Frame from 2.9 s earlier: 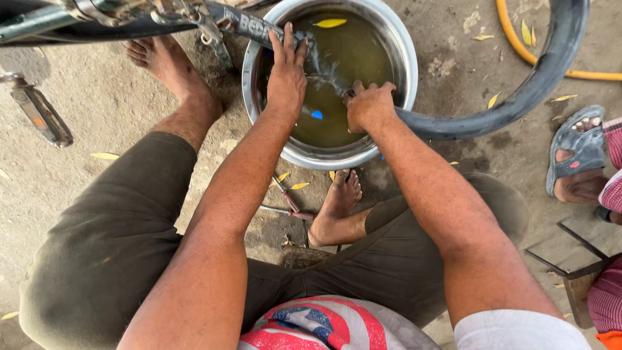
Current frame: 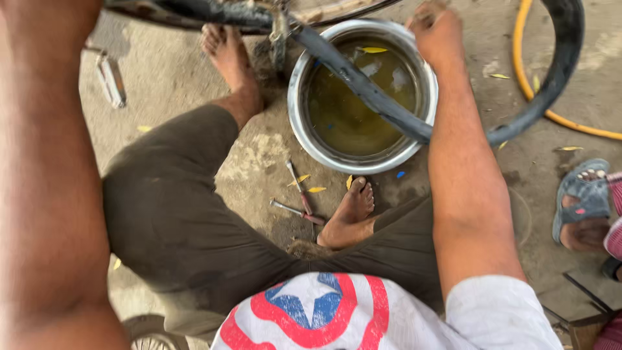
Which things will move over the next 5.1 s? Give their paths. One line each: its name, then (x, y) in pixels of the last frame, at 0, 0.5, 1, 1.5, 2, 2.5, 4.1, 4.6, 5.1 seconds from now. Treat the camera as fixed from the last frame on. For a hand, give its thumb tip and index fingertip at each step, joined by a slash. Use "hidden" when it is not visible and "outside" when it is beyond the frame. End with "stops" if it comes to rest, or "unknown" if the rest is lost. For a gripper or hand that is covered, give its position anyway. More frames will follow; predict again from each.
black bicycle inner tube: (408, 124) (397, 120) (442, 153) (443, 153) (444, 153) (444, 151) (391, 113) (399, 115) (406, 117)
left hand: (126, 20)/(102, 12) (325, 101)/(350, 86) (330, 101)/(350, 74) (327, 107)/(349, 77) (325, 108)/(350, 77) (330, 105)/(348, 77) outside unknown
right hand: (409, 17)/(418, 8) (416, 146)/(408, 115) (391, 146)/(377, 122) (387, 149)/(376, 122) (387, 147)/(376, 123) (379, 151)/(376, 119) outside unknown

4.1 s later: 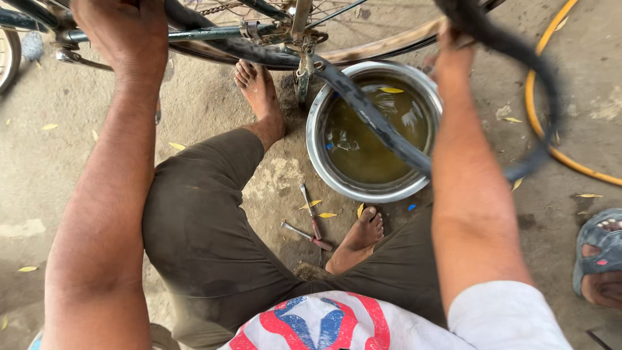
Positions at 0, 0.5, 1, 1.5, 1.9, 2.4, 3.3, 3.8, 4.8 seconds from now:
black bicycle inner tube: (403, 149) (412, 151) (419, 153) (413, 149) (444, 184) (438, 189) (452, 192) (463, 195) (394, 138)

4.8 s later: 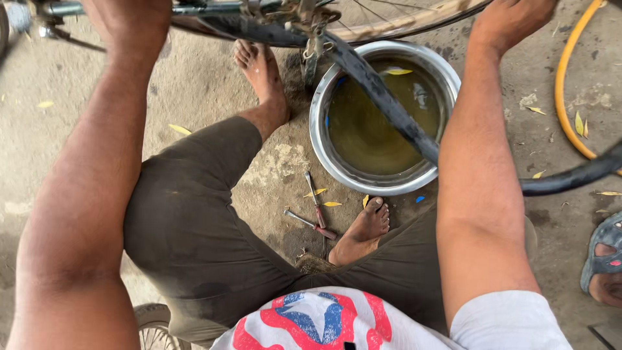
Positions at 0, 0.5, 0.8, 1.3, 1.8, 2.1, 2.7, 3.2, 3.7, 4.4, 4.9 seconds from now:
black bicycle inner tube: (408, 128) (415, 115) (418, 109) (436, 127) (461, 210) (458, 212) (471, 213) (480, 216) (488, 218) stops

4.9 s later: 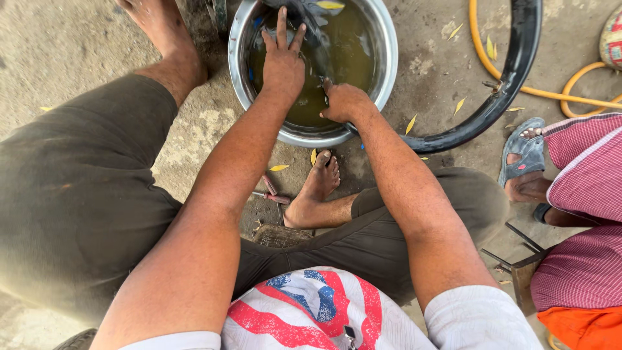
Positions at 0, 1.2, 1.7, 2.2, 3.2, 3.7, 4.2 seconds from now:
black bicycle inner tube: (423, 144) (351, 60) (352, 62) (385, 99) (494, 120) (423, 139) (427, 139)
left hand: (289, 76)/(286, 66) outside outside outside (356, 138)/(354, 98) (294, 107)/(282, 40) (299, 120)/(281, 75)

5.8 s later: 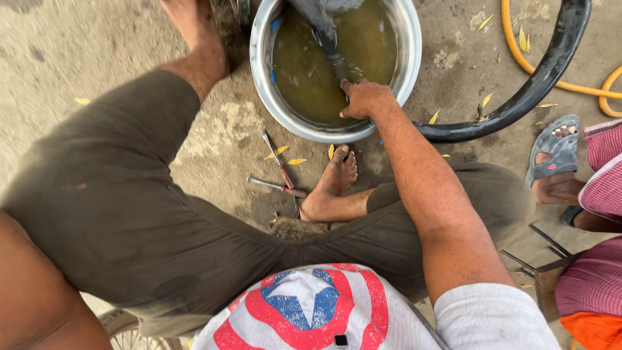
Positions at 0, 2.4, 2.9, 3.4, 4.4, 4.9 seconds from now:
black bicycle inner tube: (442, 132) hidden hidden (415, 79) (410, 137) (405, 138)

